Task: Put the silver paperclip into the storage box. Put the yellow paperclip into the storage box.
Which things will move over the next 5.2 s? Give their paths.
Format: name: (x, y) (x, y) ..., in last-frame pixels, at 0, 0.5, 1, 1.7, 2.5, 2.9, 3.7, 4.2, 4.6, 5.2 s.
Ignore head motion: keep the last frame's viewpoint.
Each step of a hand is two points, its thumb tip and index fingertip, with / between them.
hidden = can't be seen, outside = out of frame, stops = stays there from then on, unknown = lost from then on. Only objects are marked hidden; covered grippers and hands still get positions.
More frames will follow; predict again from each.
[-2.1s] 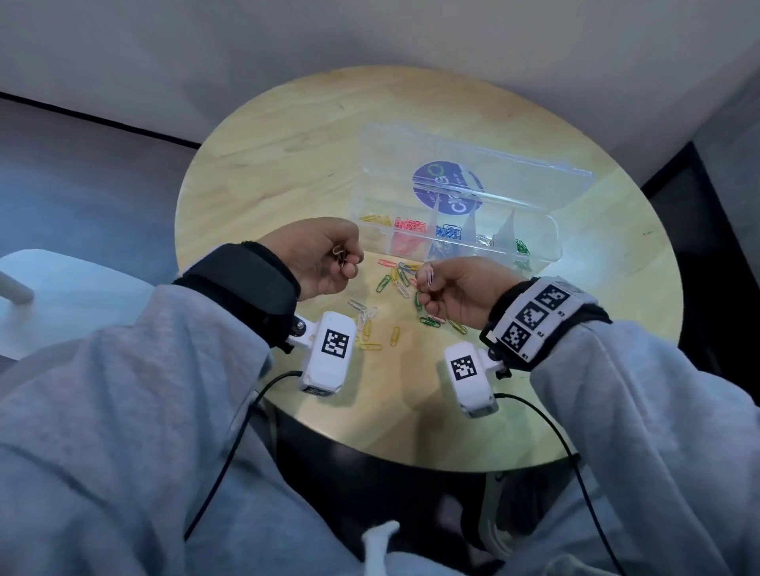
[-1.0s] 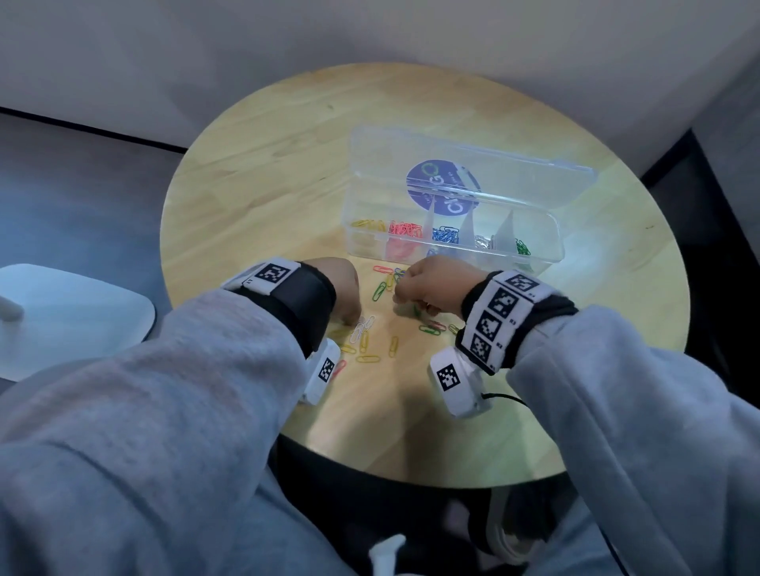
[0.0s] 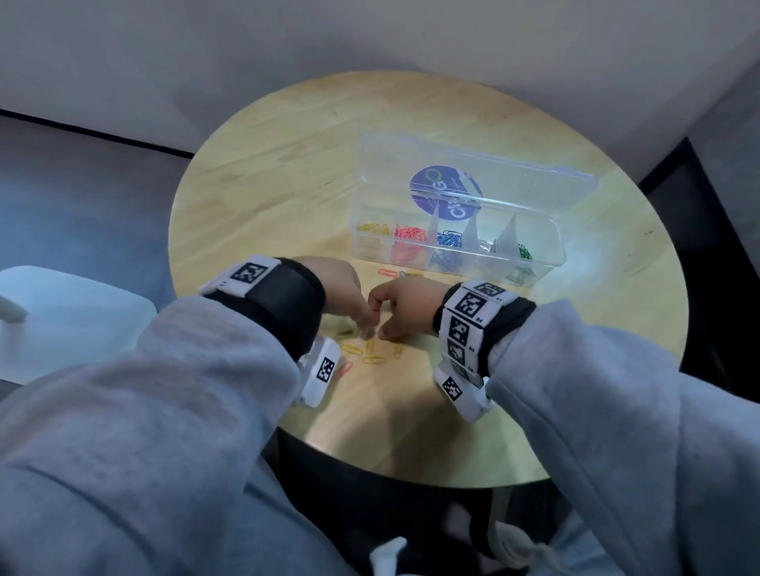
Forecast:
bunch of silver paperclips: (429, 305) (443, 310) (457, 315) (528, 245) hidden hidden hidden hidden hidden hidden
left hand: (369, 327)/(349, 320) (377, 338)/(357, 325) (385, 317)/(375, 318) (457, 209)/(483, 207) (509, 177)/(518, 184) (405, 309)/(393, 301) (381, 339)/(372, 334) (359, 273)/(381, 268) (355, 330)/(333, 334) (354, 335)/(342, 331)
right hand: (378, 332)/(370, 323) (398, 335)/(403, 333) (428, 315)/(438, 302) (535, 206)/(509, 221) (545, 214)/(526, 208) (485, 313)/(486, 314) (481, 334)/(476, 338) (485, 301)/(470, 298) (426, 331)/(432, 324) (411, 351)/(410, 350)

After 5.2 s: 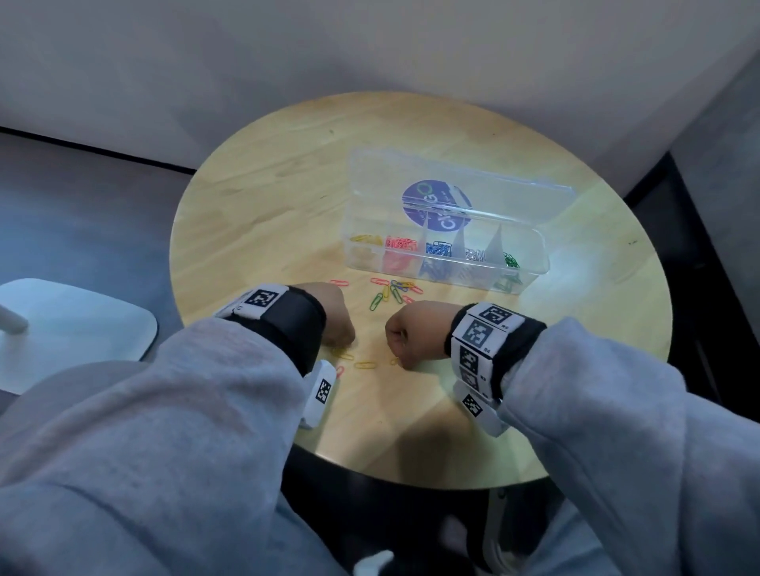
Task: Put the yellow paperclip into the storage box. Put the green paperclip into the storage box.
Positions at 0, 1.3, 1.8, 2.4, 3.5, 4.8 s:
bunch of yellow paperclips: hidden hidden hidden (304, 273) (347, 210) hidden
bunch of yellow paperclips: hidden hidden (391, 335) hidden (395, 217) hidden
left hand: (346, 340)/(335, 336) (323, 378)/(307, 369) (336, 349)/(322, 346) (316, 259)/(308, 258) (322, 147)/(368, 186) (378, 300)/(371, 302)
right hand: (401, 356)/(400, 355) (372, 366)/(371, 367) (374, 328)/(369, 327) (343, 356)/(345, 348) (405, 225)/(383, 205) (426, 339)/(421, 334)

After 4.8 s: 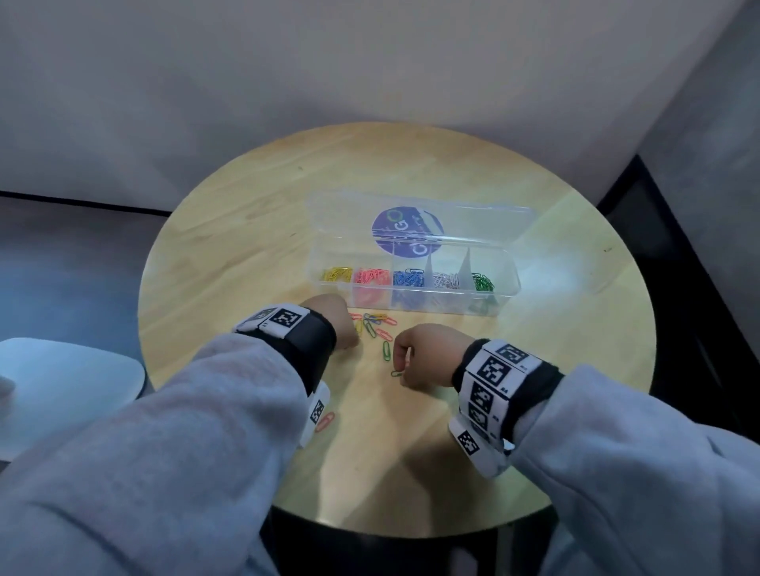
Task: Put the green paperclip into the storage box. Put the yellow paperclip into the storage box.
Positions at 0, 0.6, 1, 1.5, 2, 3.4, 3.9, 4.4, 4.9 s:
bunch of green paperclips: hidden hidden hidden hidden hidden (353, 322) (404, 337) hidden hidden
left hand: (351, 337)/(343, 340) (349, 348)/(341, 344) (359, 323)/(367, 310) (354, 323)/(365, 323) (364, 330)/(365, 326) (362, 318)/(370, 316) (387, 303)/(422, 302) (313, 348)/(311, 344) (319, 370)/(311, 356)
right hand: (401, 374)/(396, 369) (403, 378)/(400, 370) (411, 376)/(400, 374) (411, 381)/(408, 376) (417, 350)/(424, 345) (407, 346)/(397, 335) (407, 351)/(384, 319) (520, 248)/(500, 249) (494, 263)/(482, 259)

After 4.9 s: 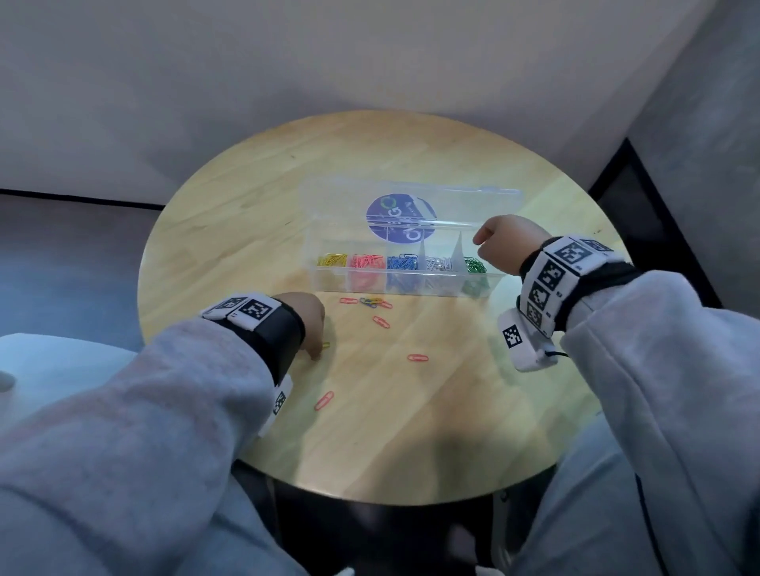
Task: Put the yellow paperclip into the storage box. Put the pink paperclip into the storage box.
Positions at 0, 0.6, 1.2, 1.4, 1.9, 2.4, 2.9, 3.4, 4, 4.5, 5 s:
small bunch of yellow paperclips: (324, 346) (302, 325) (277, 301) (285, 308) (334, 317) hidden hidden hidden hidden hidden hidden
left hand: (317, 353)/(309, 340) (323, 312)/(322, 301) (282, 292)/(299, 287) (294, 301)/(309, 298) (340, 302)/(358, 308) (299, 249)/(320, 243) (328, 228)/(334, 228) (335, 403)/(317, 388) (335, 336)/(329, 325) (294, 273)/(287, 261) (302, 306)/(302, 304)
right hand: (485, 245)/(474, 242) (386, 324)/(375, 305) (398, 327)/(389, 314) (403, 326)/(399, 328) (346, 302)/(339, 295) (424, 364)/(423, 355) (419, 357)/(418, 356) (407, 322)/(397, 329) (382, 328)/(380, 320) (387, 332)/(390, 333) (410, 311)/(395, 315)

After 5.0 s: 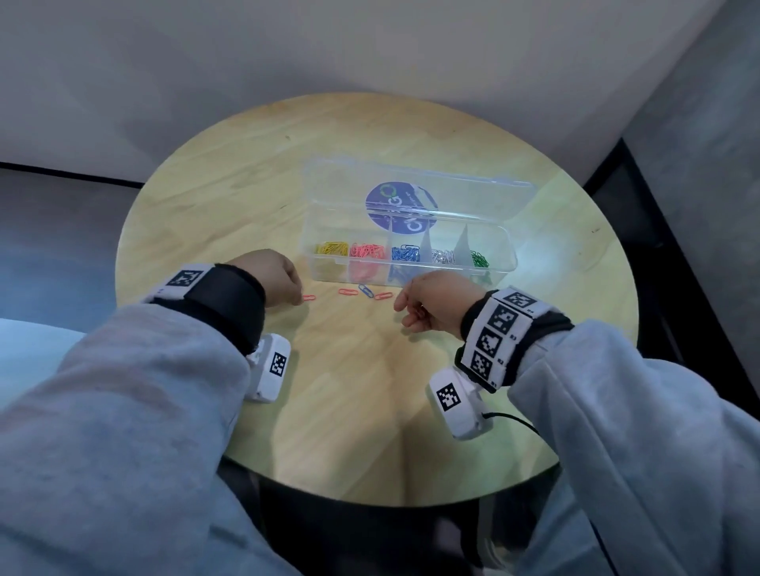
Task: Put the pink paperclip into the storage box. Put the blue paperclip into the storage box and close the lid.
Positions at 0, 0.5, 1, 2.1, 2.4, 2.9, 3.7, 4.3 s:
bunch of pink paperclips: hidden hidden hidden (416, 322) (407, 311) (341, 294) (299, 280) hidden
left hand: (300, 296)/(300, 293) (309, 302)/(297, 300) (324, 282)/(327, 278) (339, 315)/(328, 317) (341, 296)/(347, 296) (340, 238)/(368, 286) (301, 272)/(326, 266) (324, 266)/(330, 264)
right hand: (414, 305)/(401, 308) (399, 303)/(381, 295) (396, 339)/(404, 337) (413, 311)/(397, 314) (415, 311)/(390, 302) (358, 280)/(344, 262) (370, 313)/(366, 309) (391, 318)/(383, 319)

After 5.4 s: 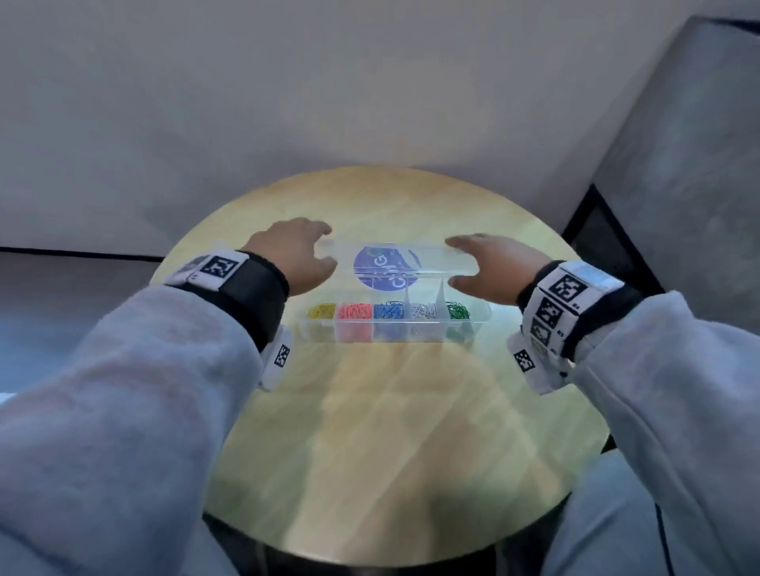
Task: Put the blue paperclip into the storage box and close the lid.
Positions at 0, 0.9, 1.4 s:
clear plastic storage box lid: (392, 262) (391, 295) (392, 294)
left hand: (332, 254)/(329, 225) (323, 321)/(317, 313) (326, 322)/(318, 313)
right hand: (450, 275)/(447, 237) (465, 315)/(446, 300) (460, 320)/(445, 302)

